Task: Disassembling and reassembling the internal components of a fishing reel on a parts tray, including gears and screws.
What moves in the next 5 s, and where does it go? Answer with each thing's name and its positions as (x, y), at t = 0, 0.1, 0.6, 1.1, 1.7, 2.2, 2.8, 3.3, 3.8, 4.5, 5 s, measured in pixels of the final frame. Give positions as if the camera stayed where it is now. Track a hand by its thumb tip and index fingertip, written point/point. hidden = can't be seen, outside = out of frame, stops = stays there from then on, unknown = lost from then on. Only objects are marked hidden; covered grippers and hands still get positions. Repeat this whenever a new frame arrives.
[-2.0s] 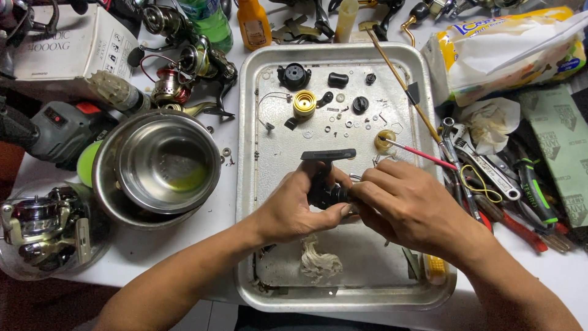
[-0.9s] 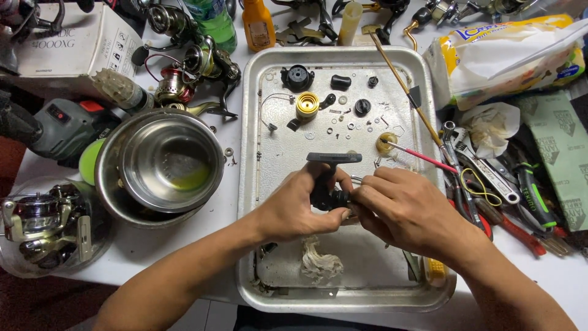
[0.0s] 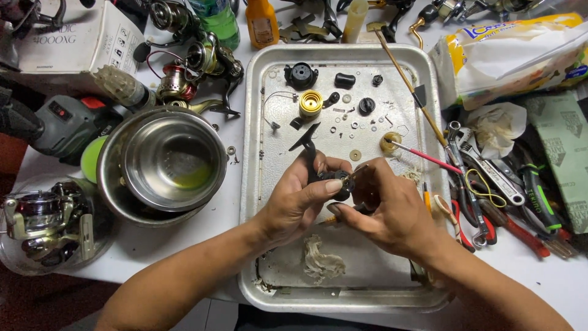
black fishing reel body: (323, 179) (323, 180) (323, 187) (329, 192) (318, 186) (312, 181) (320, 186) (324, 192) (324, 192) (326, 195) (327, 201)
round black reel cover with center hole: (343, 187) (342, 188) (342, 196) (350, 203) hidden hidden (338, 192) (341, 200) (341, 200) (345, 204) (347, 210)
left hand: (336, 185)/(328, 170) (337, 188)/(344, 172) (334, 193)/(321, 179) (345, 193)/(334, 182) (343, 180)/(321, 171) (336, 175)/(319, 173) (347, 200)/(343, 183) (348, 213)/(333, 187) (348, 218)/(338, 193) (346, 220)/(330, 195) (351, 226)/(335, 202)
right hand: (335, 209)/(362, 188) (336, 209)/(358, 186) (339, 213)/(359, 194) (345, 210)/(367, 205) (354, 203)/(365, 197) (345, 196)/(355, 188) (354, 203)/(352, 194) (354, 212)/(359, 207) (354, 210)/(354, 206) (357, 214)/(369, 216) (361, 217)/(372, 220)

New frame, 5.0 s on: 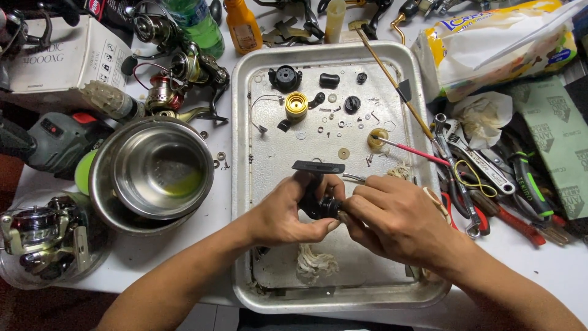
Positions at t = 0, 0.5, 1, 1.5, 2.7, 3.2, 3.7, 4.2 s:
black fishing reel body: (312, 200) (311, 193) (317, 193) (317, 191) (317, 197) (315, 198) (297, 183) (300, 196)
round black reel cover with center hole: (332, 208) (331, 201) (337, 199) (338, 195) (335, 207) (338, 212) (377, 170) (359, 198)
left hand: (337, 223)/(320, 201) (335, 210)/(321, 188) (327, 191)/(327, 179) (326, 190)/(324, 182) (328, 200)/(324, 184) (333, 211)/(328, 189) (303, 174)/(299, 165) (334, 219)/(333, 185)
right hand: (344, 214)/(356, 217) (344, 210)/(351, 209) (350, 193)/(348, 188) (335, 209)/(340, 172) (354, 203)/(342, 192) (345, 217)/(334, 194) (393, 179)/(365, 160) (380, 201)/(344, 189)

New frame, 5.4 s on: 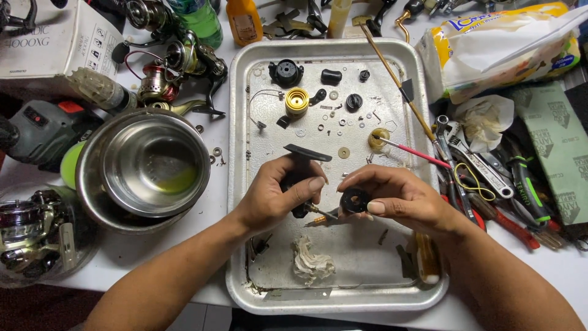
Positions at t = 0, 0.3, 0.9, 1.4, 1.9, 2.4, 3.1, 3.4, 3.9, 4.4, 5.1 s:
black fishing reel body: (299, 186) (305, 196) (304, 193) (305, 195) (313, 207) (314, 206) (303, 189) (301, 182) (306, 189) (306, 189) (304, 185)
round black reel cover with center hole: (355, 200) (354, 195) (351, 185) (353, 202) (351, 213) (352, 212) (361, 190) (356, 188) (341, 212) (340, 220) (341, 224)
left hand: (323, 180)/(327, 179) (339, 202)/(336, 195) (332, 184)/(332, 193) (338, 204)/(333, 197) (350, 230)/(358, 196) (348, 229)/(357, 196) (324, 184)/(333, 167) (331, 175)/(325, 182) (331, 188)/(315, 179) (332, 189)/(310, 185) (330, 184)/(315, 177)
right hand: (371, 207)/(342, 186) (371, 198)/(342, 181) (365, 188)/(340, 172) (371, 202)/(338, 192) (365, 206)/(339, 218) (365, 202)/(342, 216) (377, 200)/(351, 178) (358, 209)/(353, 172) (342, 224)/(335, 195) (344, 236)/(336, 202) (346, 231)/(334, 211)

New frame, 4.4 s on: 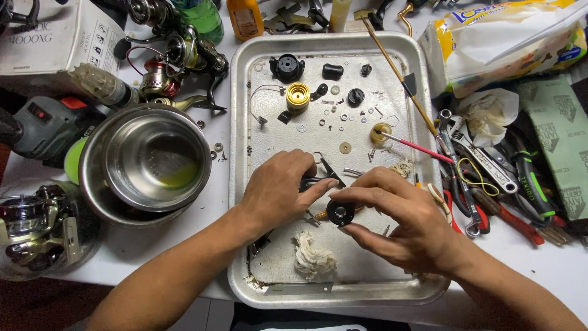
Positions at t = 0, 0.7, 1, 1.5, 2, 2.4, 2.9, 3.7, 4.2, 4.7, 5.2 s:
black fishing reel body: (307, 183) (305, 178) (296, 180) (297, 180) (308, 171) (315, 180) (309, 166) (310, 165) (311, 171) (317, 178) (322, 182)
round black reel cover with center hole: (340, 211) (341, 216) (352, 170) (357, 162) (370, 171) (370, 177) (347, 166) (356, 167) (353, 176) (336, 190) (339, 196)
left hand: (333, 183)/(311, 179) (331, 178)/(316, 170) (316, 176)/(307, 164) (313, 183)/(302, 177) (309, 151)/(313, 148) (315, 158)/(318, 160) (306, 155)/(309, 146) (314, 162)/(316, 143) (320, 179)/(328, 149) (319, 193)/(339, 154) (325, 197)/(344, 159)
right hand: (344, 228)/(336, 194) (346, 223)/(334, 202) (353, 184)/(352, 156) (357, 174)/(367, 153) (370, 188)/(373, 155) (373, 195)/(375, 160) (350, 179)/(352, 151) (357, 179)/(365, 154) (355, 192)/(356, 161) (341, 204)/(340, 173) (348, 211)/(342, 179)

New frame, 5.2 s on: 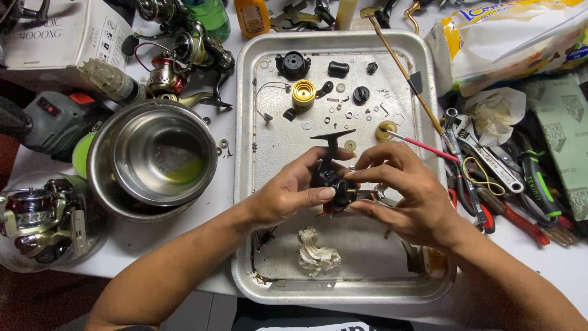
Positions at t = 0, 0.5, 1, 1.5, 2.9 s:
left hand: (331, 193)/(350, 156) (334, 186)/(340, 163) (330, 173)/(325, 168) (335, 179)/(332, 170) (336, 187)/(334, 173)
right hand: (353, 208)/(348, 176) (350, 202)/(347, 169) (337, 200)/(336, 162) (355, 196)/(338, 169) (353, 202)/(338, 173)

